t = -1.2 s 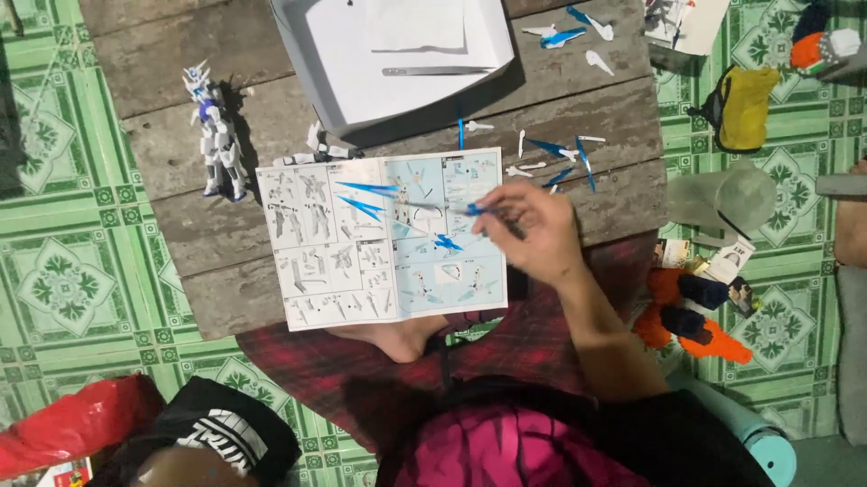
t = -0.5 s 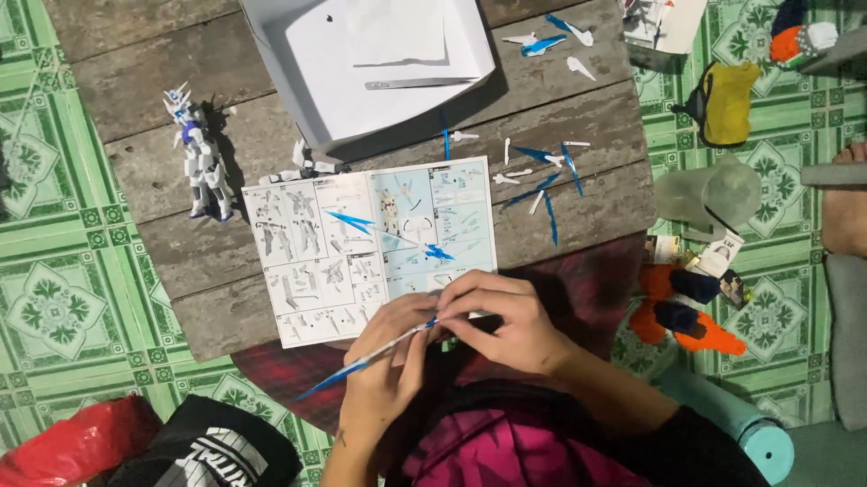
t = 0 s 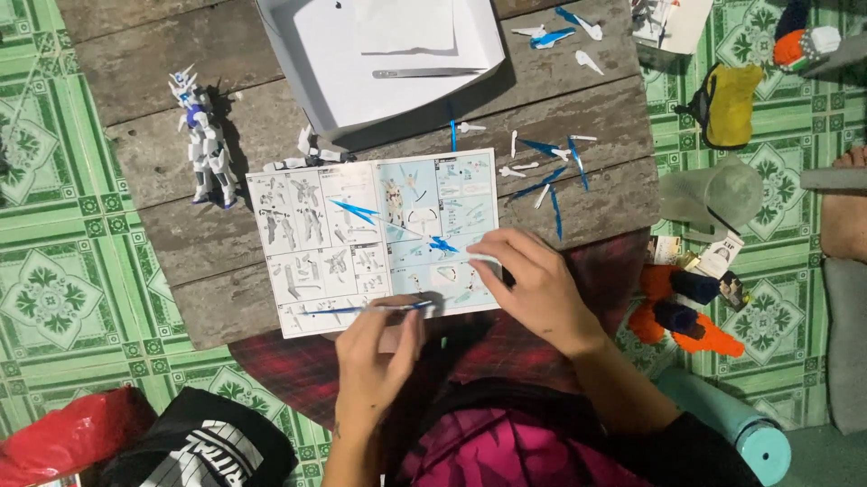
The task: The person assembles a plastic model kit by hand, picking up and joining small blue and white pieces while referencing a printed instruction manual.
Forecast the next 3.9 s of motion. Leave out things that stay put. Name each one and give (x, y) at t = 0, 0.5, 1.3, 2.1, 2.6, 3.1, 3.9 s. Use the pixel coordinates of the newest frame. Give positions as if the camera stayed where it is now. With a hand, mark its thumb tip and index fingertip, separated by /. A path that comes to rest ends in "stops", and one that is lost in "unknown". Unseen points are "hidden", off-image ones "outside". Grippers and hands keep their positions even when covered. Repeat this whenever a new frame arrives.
long blue and white model sword: (368, 308) (357, 302) (405, 222) (388, 246) stops
small straight white plastic piece: (584, 137) (584, 137) (584, 137) (598, 158) (599, 184) (582, 201) (535, 234)
small curved white plastic piece: (542, 196) (542, 196) (542, 196) (542, 196) (542, 195) (534, 222) (534, 222)
left hand: (416, 320)/(410, 309) (406, 314)/(400, 307) (458, 257)/(437, 238) (468, 247)/(460, 230) (552, 205)/(543, 196) (491, 229)/(480, 216) (449, 271)/(436, 235)
right hand: (473, 269)/(468, 253) (436, 252)/(431, 239) (580, 166)/(580, 157) (601, 172)/(606, 157) (594, 190)/(596, 183) (578, 202)/(586, 194) (535, 235)/(541, 229)

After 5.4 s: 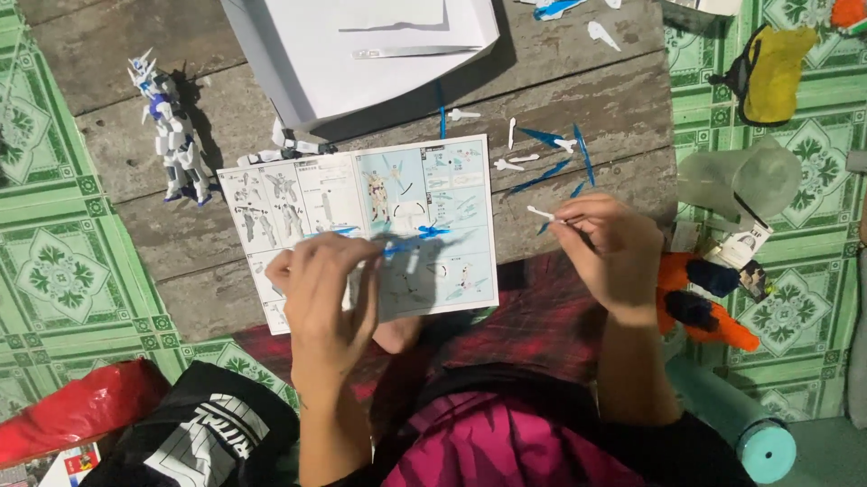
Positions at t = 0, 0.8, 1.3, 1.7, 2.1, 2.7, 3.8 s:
long blue and white model sword: (379, 252) (426, 249) (426, 257) stops
small straight white plastic piece: (542, 214) (517, 268) (482, 287) (459, 294) (442, 303) (433, 305) (437, 310)
blue plastic blade piece: (565, 204) (565, 204) (565, 204) (553, 226) (548, 275) (460, 286) (434, 297)
left hand: (382, 255)/(390, 244) (499, 285)/(507, 266) (471, 302)/(469, 296) (450, 311)/(444, 310) (437, 322)/(437, 301) (441, 314)/(435, 295) (439, 322)/(430, 304)
right hand: (552, 220)/(558, 215) (531, 265)/(537, 244) (581, 221)/(576, 203) (575, 218)/(577, 215) (561, 288)/(562, 277) (482, 302)/(478, 285) (460, 325)/(453, 311)

